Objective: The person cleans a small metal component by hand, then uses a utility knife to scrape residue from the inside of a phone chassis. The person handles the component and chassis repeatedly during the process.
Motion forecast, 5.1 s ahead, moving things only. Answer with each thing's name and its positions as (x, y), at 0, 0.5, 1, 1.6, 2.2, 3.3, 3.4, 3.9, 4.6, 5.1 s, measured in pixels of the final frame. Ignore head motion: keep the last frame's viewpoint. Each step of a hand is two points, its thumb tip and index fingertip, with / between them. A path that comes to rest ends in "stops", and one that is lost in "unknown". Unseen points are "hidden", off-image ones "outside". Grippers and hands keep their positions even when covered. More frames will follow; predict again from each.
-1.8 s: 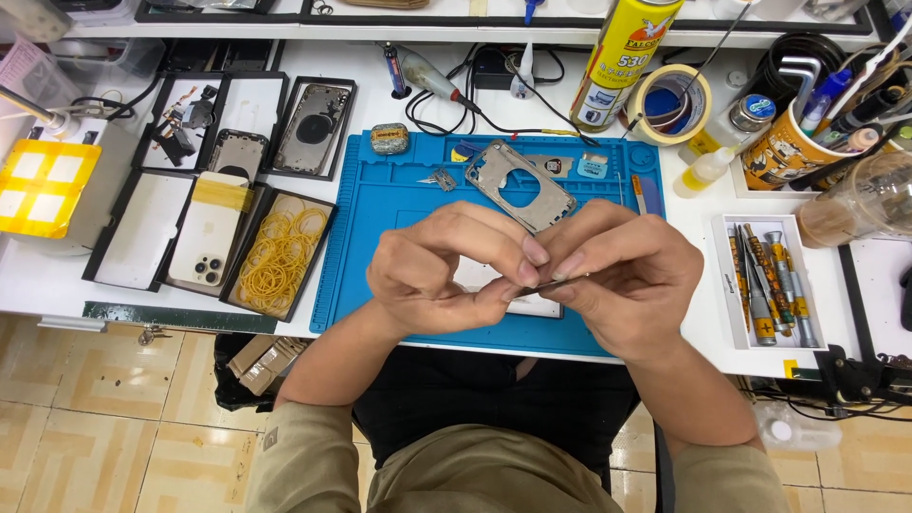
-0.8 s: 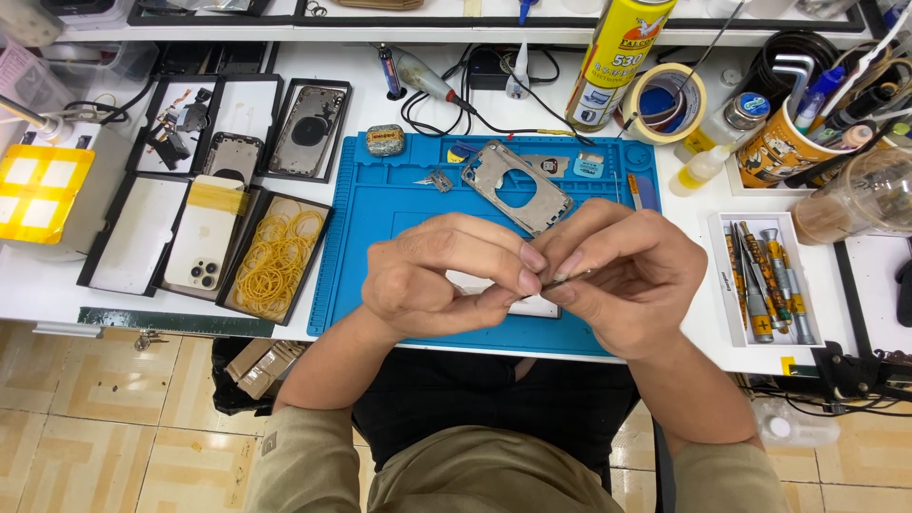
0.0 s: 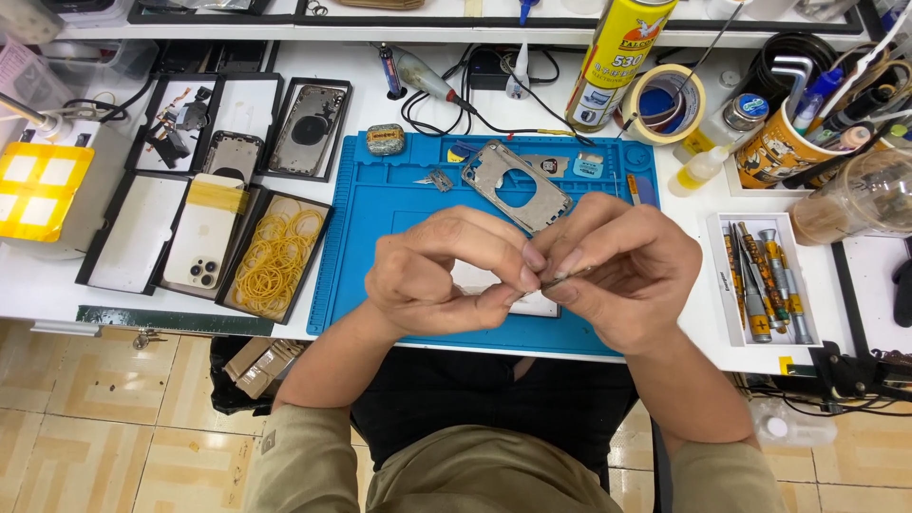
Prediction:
small flat metal blade piece: (559, 281) (545, 291) (533, 275) (536, 275) (536, 285) (534, 263) (534, 262) (531, 275) (535, 274) (540, 276)
left hand: (520, 297)/(440, 293) (517, 265)/(455, 290) (517, 269)/(476, 290) (523, 263)/(475, 293) (525, 283)/(487, 302) (516, 265)/(498, 289) (521, 266)/(489, 289) (522, 263)/(475, 290) stops
right hand: (554, 286)/(578, 261) (565, 284)/(581, 256) (539, 280)/(552, 242) (540, 282)/(549, 247) (555, 284)/(568, 258) (552, 245)/(572, 229) (552, 243)/(570, 220) (553, 266)/(574, 198) (552, 261)/(589, 224) (558, 262)/(597, 238)

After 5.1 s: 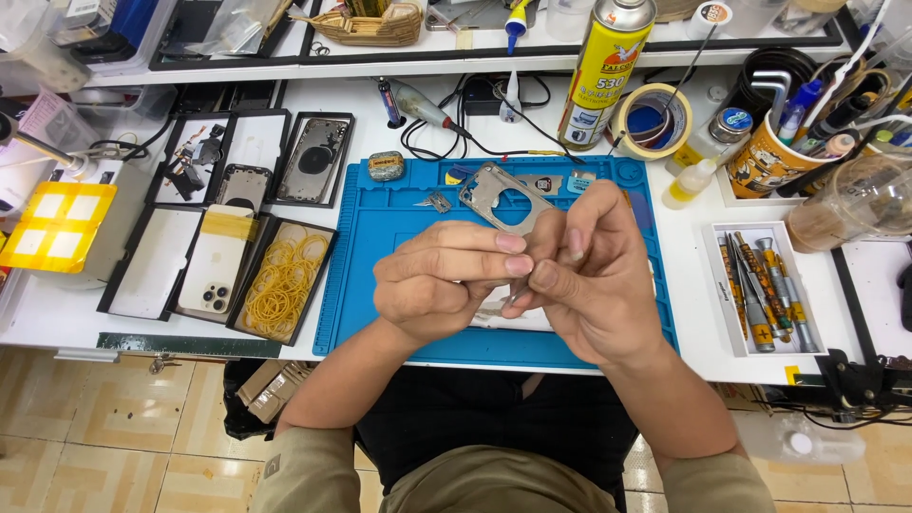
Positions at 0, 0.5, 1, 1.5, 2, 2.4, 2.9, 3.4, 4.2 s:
small flat metal blade piece: (522, 286) (514, 284) (550, 247) (587, 209) (542, 266) (506, 276) (508, 266) stops
left hand: (507, 279)/(461, 307) (500, 270)/(456, 309) (508, 285)/(449, 301) (497, 254)/(428, 236) (467, 280)/(422, 250) (474, 275)/(413, 255) (487, 275)/(420, 247) (489, 278)/(424, 249) (493, 274)/(428, 252)
right hand: (537, 272)/(575, 248) (527, 265)/(563, 259) (613, 244)/(619, 193) (591, 208)/(596, 197) (542, 284)/(543, 234) (527, 264)/(516, 257) (530, 256)/(531, 243) (523, 258)/(524, 247) (521, 255)/(520, 245)

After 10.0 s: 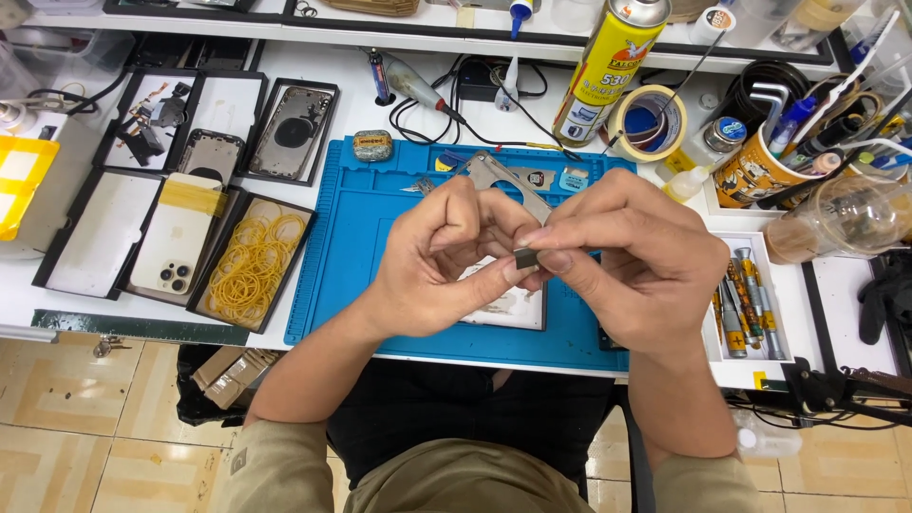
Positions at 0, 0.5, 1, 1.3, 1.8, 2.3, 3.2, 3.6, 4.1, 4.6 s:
left hand: (517, 269)/(451, 253) (523, 274)/(458, 255) (524, 272)/(459, 249) (528, 267)/(463, 247) (526, 266)/(462, 247) (526, 262)/(457, 242) (532, 263)/(465, 244) stops

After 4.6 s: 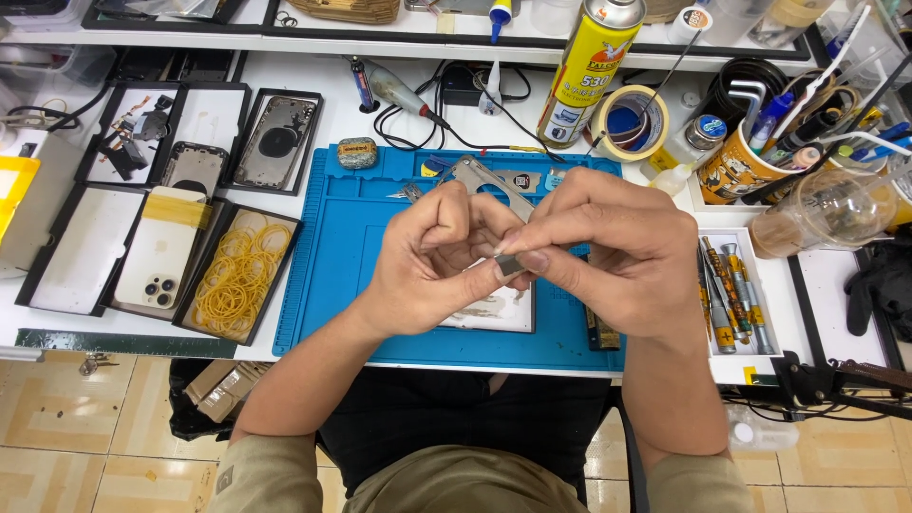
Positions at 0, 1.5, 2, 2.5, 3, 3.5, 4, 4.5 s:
small flat metal blade piece: (509, 264) (406, 208) (430, 187) (430, 187) (425, 191) (420, 194) hidden hidden
black and yellow tool with thin metal shaft: (600, 328) (600, 328) (600, 328) (623, 291) (593, 316) (320, 203) (321, 232) (317, 230)
right hand: (519, 254)/(516, 241) (397, 188)/(397, 190) (639, 250)/(618, 226) (596, 296)/(634, 258) (536, 283)/(539, 215) (420, 185)/(407, 179) (410, 201)/(414, 195) (427, 194)/(422, 199)

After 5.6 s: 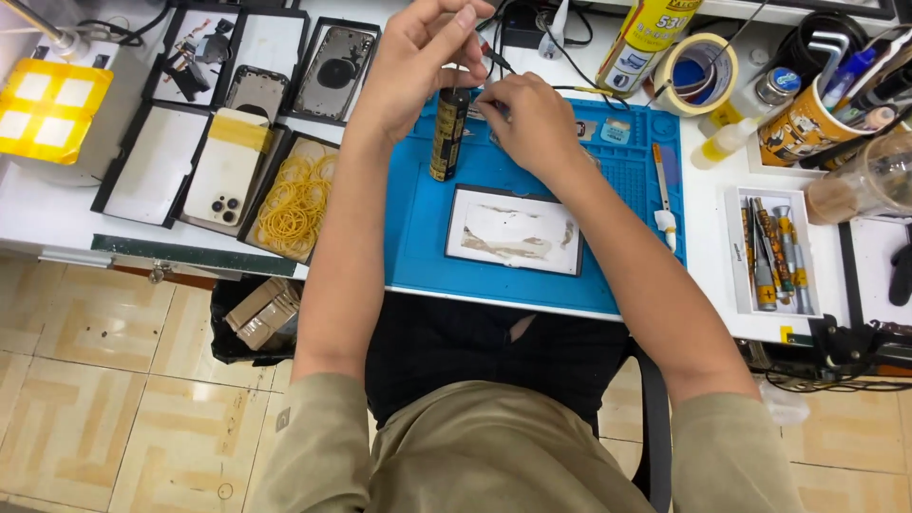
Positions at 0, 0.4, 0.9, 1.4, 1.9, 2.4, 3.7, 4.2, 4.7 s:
small flat metal blade piece: hidden (501, 83) (515, 73) (532, 61) (552, 47) (585, 39) (557, 74) (555, 73) (630, 28)
black and yellow tool with thin metal shaft: (449, 134) (450, 134) (427, 128) (428, 132) (458, 133) (528, 141) (557, 150) (562, 147) (549, 158)
left hand: (473, 19)/(493, 13) (474, 30)/(494, 26) (434, 29)/(450, 27) (440, 30)/(459, 24) (507, 38)/(517, 27) (553, 54)/(563, 40) (568, 89)/(562, 100) (569, 89)/(564, 100) (564, 74)/(568, 60)
right hand: (482, 103)/(481, 100) (506, 91)/(498, 60) (472, 119)/(485, 109) (461, 133)/(477, 109) (553, 61)/(568, 35) (611, 51)/(603, 4) (582, 68)/(573, 51) (581, 67)/(573, 53) (648, 36)/(640, 19)

